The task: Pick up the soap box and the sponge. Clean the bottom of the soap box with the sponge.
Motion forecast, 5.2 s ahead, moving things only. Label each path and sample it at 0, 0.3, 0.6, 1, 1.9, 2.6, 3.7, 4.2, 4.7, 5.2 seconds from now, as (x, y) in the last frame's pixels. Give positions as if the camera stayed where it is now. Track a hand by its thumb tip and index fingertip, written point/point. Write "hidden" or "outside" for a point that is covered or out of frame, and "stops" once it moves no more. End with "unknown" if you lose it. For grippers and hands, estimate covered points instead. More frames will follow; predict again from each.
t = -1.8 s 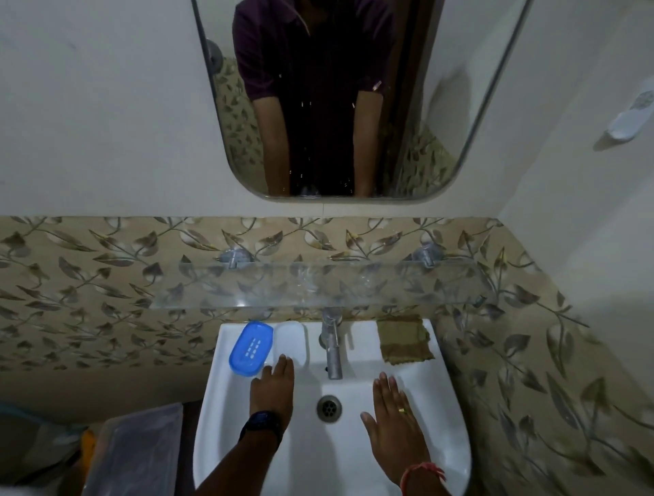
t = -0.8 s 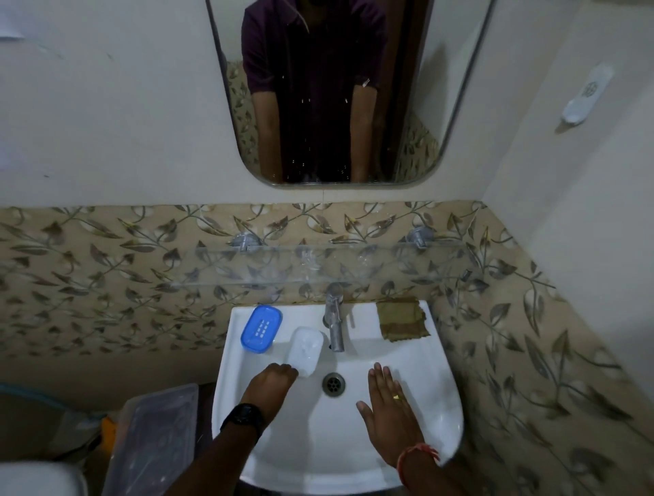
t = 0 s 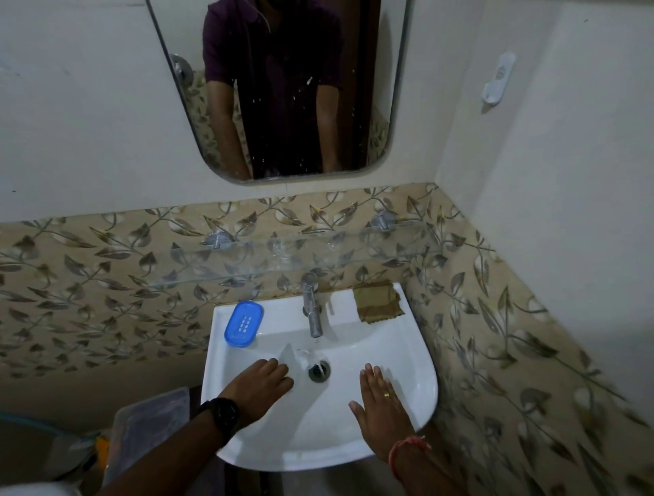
white soap box half: (296, 364) hidden hidden hidden (275, 363) (304, 352) (299, 333) (297, 337) (293, 342) (290, 343)
olive-green sponge cloth: (377, 302) (377, 302) (377, 302) (377, 302) (376, 296) (317, 324) (306, 338) (308, 342) (304, 320) (299, 321)
left hand: (263, 400)/(272, 393) (287, 377)/(286, 371) (311, 382)/(294, 361) (296, 369)/(277, 366) (289, 385)/(274, 349) (304, 309)/(325, 313) (284, 307)/(311, 315) (283, 310)/(301, 306) (281, 311)/(300, 305) (278, 313)/(299, 308)
right hand: (352, 399)/(366, 367) (353, 397)/(367, 365) (350, 385)/(363, 385) (362, 330)/(378, 308) (376, 301)/(371, 295) (307, 333)/(304, 321) (297, 344)/(294, 343) (294, 354)/(293, 351) (292, 319)/(294, 339) (284, 322)/(290, 340)

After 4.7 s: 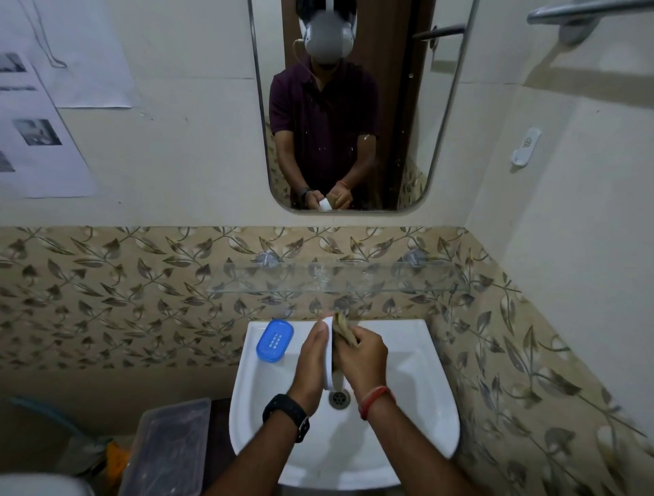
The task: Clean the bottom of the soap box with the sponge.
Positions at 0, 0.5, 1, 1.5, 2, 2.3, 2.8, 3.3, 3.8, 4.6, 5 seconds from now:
white soap box half: (330, 354) (328, 354) (324, 353) (325, 353) (323, 349) (323, 346) (312, 344) (312, 348) (316, 347) (325, 359) (326, 356)
olive-green sponge cloth: (343, 333) (340, 333) (336, 342) (333, 356) (364, 325) (359, 357) (344, 357) (343, 352) (348, 335) (356, 339) (358, 337)
left hand: (323, 324)/(339, 322) (321, 325)/(337, 324) (315, 322)/(334, 326) (314, 323)/(340, 333) (301, 322)/(328, 325) (299, 326)/(330, 323) (287, 322)/(313, 323) (290, 322)/(313, 323) (291, 321)/(308, 317) (313, 333)/(320, 318) (308, 332)/(315, 316)
right hand: (332, 332)/(334, 349) (326, 333)/(330, 350) (324, 346)/(329, 359) (334, 364)/(322, 362) (386, 323)/(369, 310) (354, 354)/(347, 338) (344, 355)/(334, 339) (336, 348)/(327, 343) (342, 335)/(337, 321) (350, 342)/(344, 327) (352, 339)/(345, 323)

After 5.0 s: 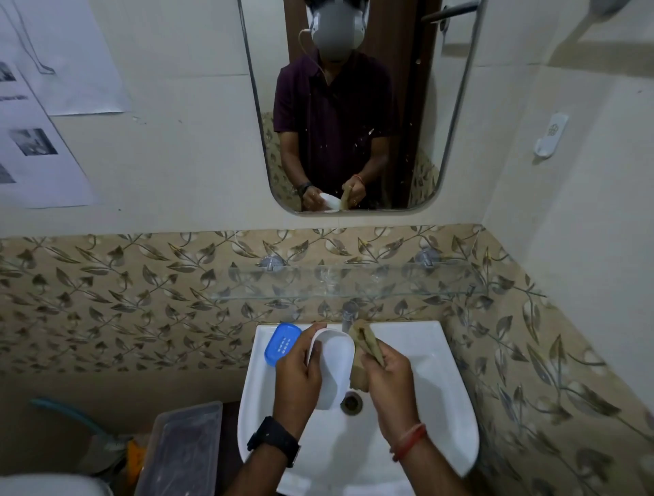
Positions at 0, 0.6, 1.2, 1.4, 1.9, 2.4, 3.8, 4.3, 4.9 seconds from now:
olive-green sponge cloth: (365, 350) (363, 350) (354, 347) (333, 351) (358, 350) (357, 363) (364, 355) (355, 358) (353, 360)
left hand: (312, 342)/(320, 326) (317, 353)/(325, 333) (325, 363)/(329, 342) (320, 366)/(327, 355) (329, 362)/(332, 341) (338, 369)/(344, 353) (327, 371)/(337, 354) (333, 370)/(342, 349) (331, 369)/(335, 350)
right hand: (360, 351)/(351, 335) (357, 348)/(348, 332) (367, 354)/(341, 335) (357, 365)/(326, 334) (377, 361)/(354, 332) (374, 375)/(355, 342) (382, 370)/(356, 341) (353, 390)/(321, 358) (373, 382)/(339, 346)

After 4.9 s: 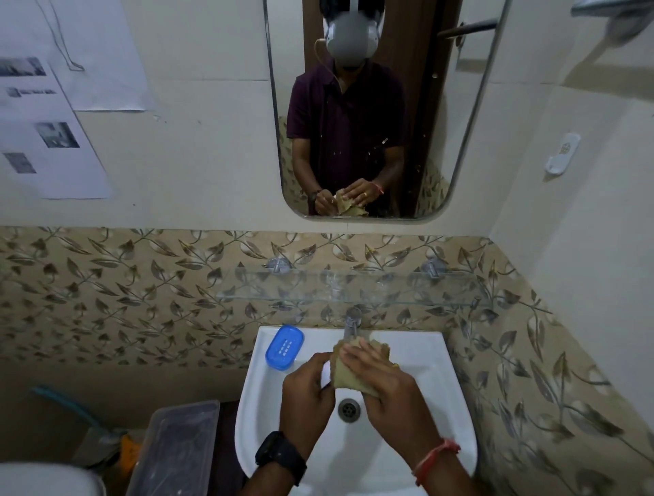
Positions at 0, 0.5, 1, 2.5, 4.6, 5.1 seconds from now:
white soap box half: (326, 374) (342, 367) (326, 371) (335, 371) (327, 365) (331, 373)
olive-green sponge cloth: (357, 365) (374, 376) (351, 363) (371, 370) (340, 355) (341, 347)
left hand: (334, 373)/(339, 355) (342, 355)/(338, 346) (335, 373)/(336, 350) (345, 353)/(329, 334) (311, 318)/(348, 335) (312, 326)/(342, 338)
right hand: (375, 389)/(344, 350) (371, 383)/(369, 346) (379, 386)/(348, 355) (364, 364)/(364, 341) (356, 373)/(337, 344) (362, 366)/(344, 326)

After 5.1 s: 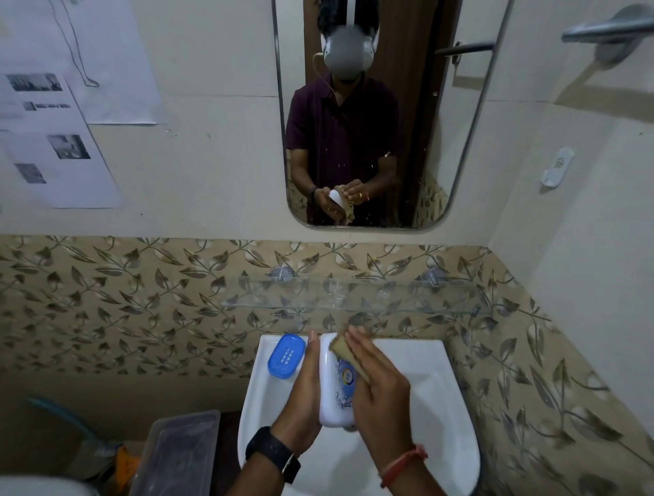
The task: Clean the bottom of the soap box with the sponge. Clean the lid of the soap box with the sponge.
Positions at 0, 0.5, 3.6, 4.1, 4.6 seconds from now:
white soap box half: (337, 380) (329, 372) (328, 344) stops
blue perforated soap box half: (286, 356) (286, 356) (287, 352) (299, 366) (318, 390)
olive-green sponge cloth: (347, 354) (349, 348) hidden hidden (405, 396)
left hand: (319, 334)/(348, 345) (316, 324)/(355, 336) (296, 371)/(270, 354) unknown
right hand: (368, 373)/(351, 333) (352, 368)/(331, 334) unknown

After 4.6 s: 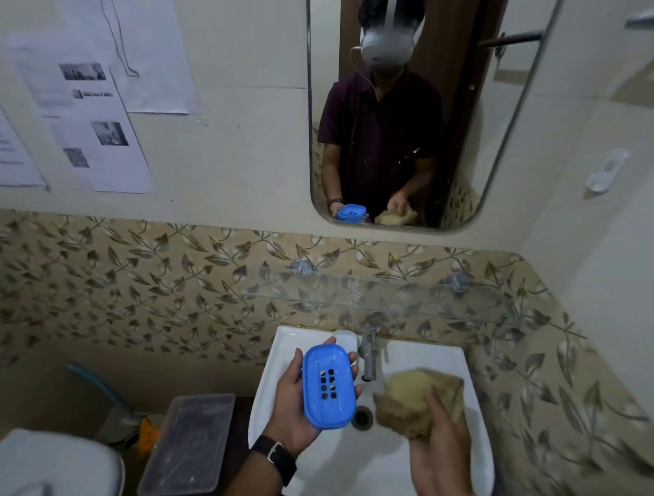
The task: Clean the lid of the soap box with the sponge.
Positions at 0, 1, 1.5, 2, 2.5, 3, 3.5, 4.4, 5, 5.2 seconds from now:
blue perforated soap box half: (328, 386) (356, 384) (351, 380) (351, 378) (347, 378) (351, 382) (346, 385) (325, 361) (340, 377) (337, 377)
olive-green sponge cloth: (417, 402) (367, 356) (357, 357) (360, 353) (351, 370) (355, 361) (344, 366) (341, 387) (351, 358) (331, 374)
left hand: (308, 350)/(341, 348) (335, 339)/(370, 350) (332, 333)/(361, 331) (332, 331)/(363, 331) (327, 334)/(357, 333) (333, 337)/(363, 339) (322, 338)/(358, 341) (299, 325)/(330, 319) (315, 333)/(347, 332) (314, 333)/(344, 334)
right hand: (418, 387)/(429, 375) (369, 358)/(361, 348) (364, 363)/(353, 348) (355, 360)/(351, 346) (363, 375)/(346, 363) (362, 361)/(342, 349) (356, 372)/(336, 358) (345, 391)/(336, 381) (359, 353)/(348, 345) (344, 379)/(322, 359)

